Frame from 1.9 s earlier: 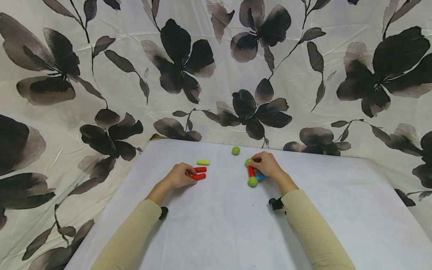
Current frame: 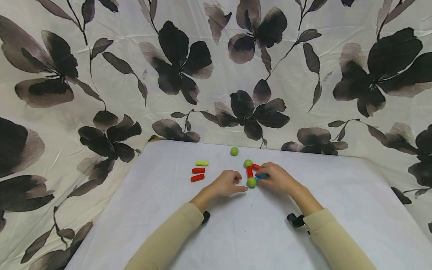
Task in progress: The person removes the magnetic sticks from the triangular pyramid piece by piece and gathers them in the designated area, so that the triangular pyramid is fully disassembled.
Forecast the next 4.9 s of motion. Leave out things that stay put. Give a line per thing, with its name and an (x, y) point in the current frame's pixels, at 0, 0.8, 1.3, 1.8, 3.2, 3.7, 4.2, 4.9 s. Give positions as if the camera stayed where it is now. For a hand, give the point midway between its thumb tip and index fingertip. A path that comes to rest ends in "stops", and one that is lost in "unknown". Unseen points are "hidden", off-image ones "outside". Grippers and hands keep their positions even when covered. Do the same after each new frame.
green magnetic ball: (251, 183) (248, 181) (247, 180) (246, 180) (245, 181) (243, 176) (246, 162) (244, 154)
left hand: (238, 183) (242, 182) (241, 181) (240, 181) (240, 181) (237, 176) (240, 161) (238, 154)
right hand: (250, 179) (246, 182) (246, 182) (245, 178) (242, 176) (243, 177) (245, 178) (247, 179)

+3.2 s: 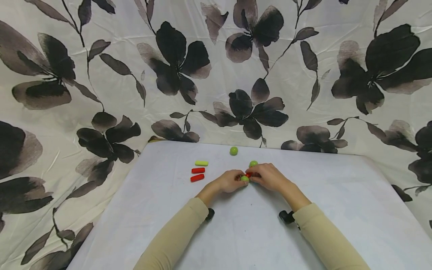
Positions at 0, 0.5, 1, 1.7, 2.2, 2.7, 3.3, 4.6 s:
green magnetic ball: (244, 180) (243, 176) (245, 161) (244, 153) stops
left hand: (240, 180) (237, 176) (239, 161) (238, 153) (236, 156) (239, 169) (256, 182) (255, 186)
right hand: (242, 176) (243, 177) (245, 177) (247, 179) (251, 178) (261, 175) (264, 178) (263, 182)

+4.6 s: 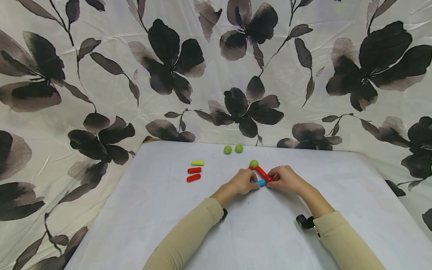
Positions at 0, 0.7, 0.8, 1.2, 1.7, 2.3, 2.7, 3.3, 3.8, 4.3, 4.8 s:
blue magnetic stick: (259, 184) (254, 183) (253, 183) (240, 183) (210, 187) (195, 185) stops
left hand: (251, 184) (246, 185) (245, 184) (233, 185) (204, 188) (190, 186) (189, 186) (188, 186) (199, 182) (226, 177) (237, 174)
right hand: (260, 180) (259, 180) (260, 180) (260, 181) (260, 181) (259, 181) (259, 181) (259, 181) (260, 181) (258, 176) (255, 166)

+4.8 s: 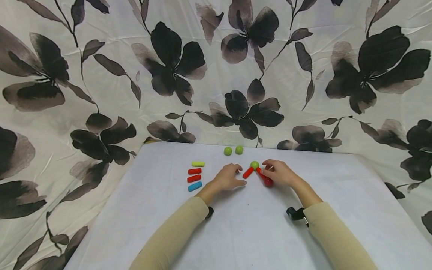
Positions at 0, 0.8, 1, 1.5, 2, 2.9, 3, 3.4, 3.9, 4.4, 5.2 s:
red magnetic stick: (248, 173) (249, 172) (249, 172) (249, 172) (246, 173) (218, 189) (214, 191) (203, 192) (193, 191) stops
left hand: (237, 176) (241, 175) (240, 175) (239, 175) (237, 175) (210, 192) (207, 194) (195, 194) (186, 193) (183, 192) (188, 188)

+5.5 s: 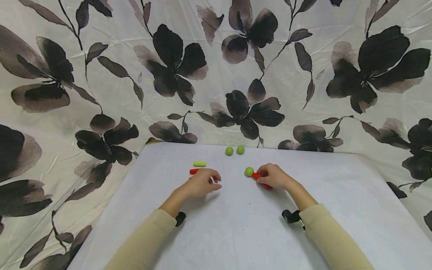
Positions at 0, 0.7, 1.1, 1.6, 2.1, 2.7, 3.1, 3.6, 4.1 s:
green magnetic ball: (249, 172) (247, 177) (247, 177) (245, 175) (245, 176) (245, 175) (249, 165) (251, 153) (252, 152)
red magnetic stick: (257, 177) (257, 180) (257, 179) (259, 181) (259, 181) (261, 183) stops
left hand: (215, 183) (242, 176) (242, 176) (238, 176) (239, 176) (239, 174) (242, 165) (244, 153) (244, 153)
right hand: (250, 176) (248, 180) (248, 180) (250, 181) (251, 182) (255, 182) (260, 182) stops

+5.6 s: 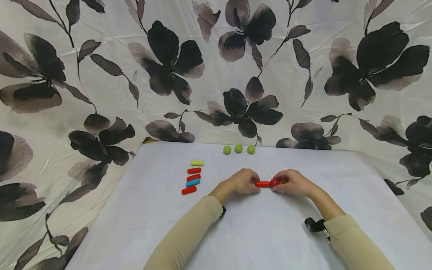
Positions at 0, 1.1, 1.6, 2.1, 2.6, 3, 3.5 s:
red magnetic stick: (263, 184) (264, 184) (262, 183) (257, 184) (240, 187) (212, 196) (198, 197)
left hand: (252, 185) (253, 184) (250, 183) (246, 185) (230, 189) (204, 198) (191, 199)

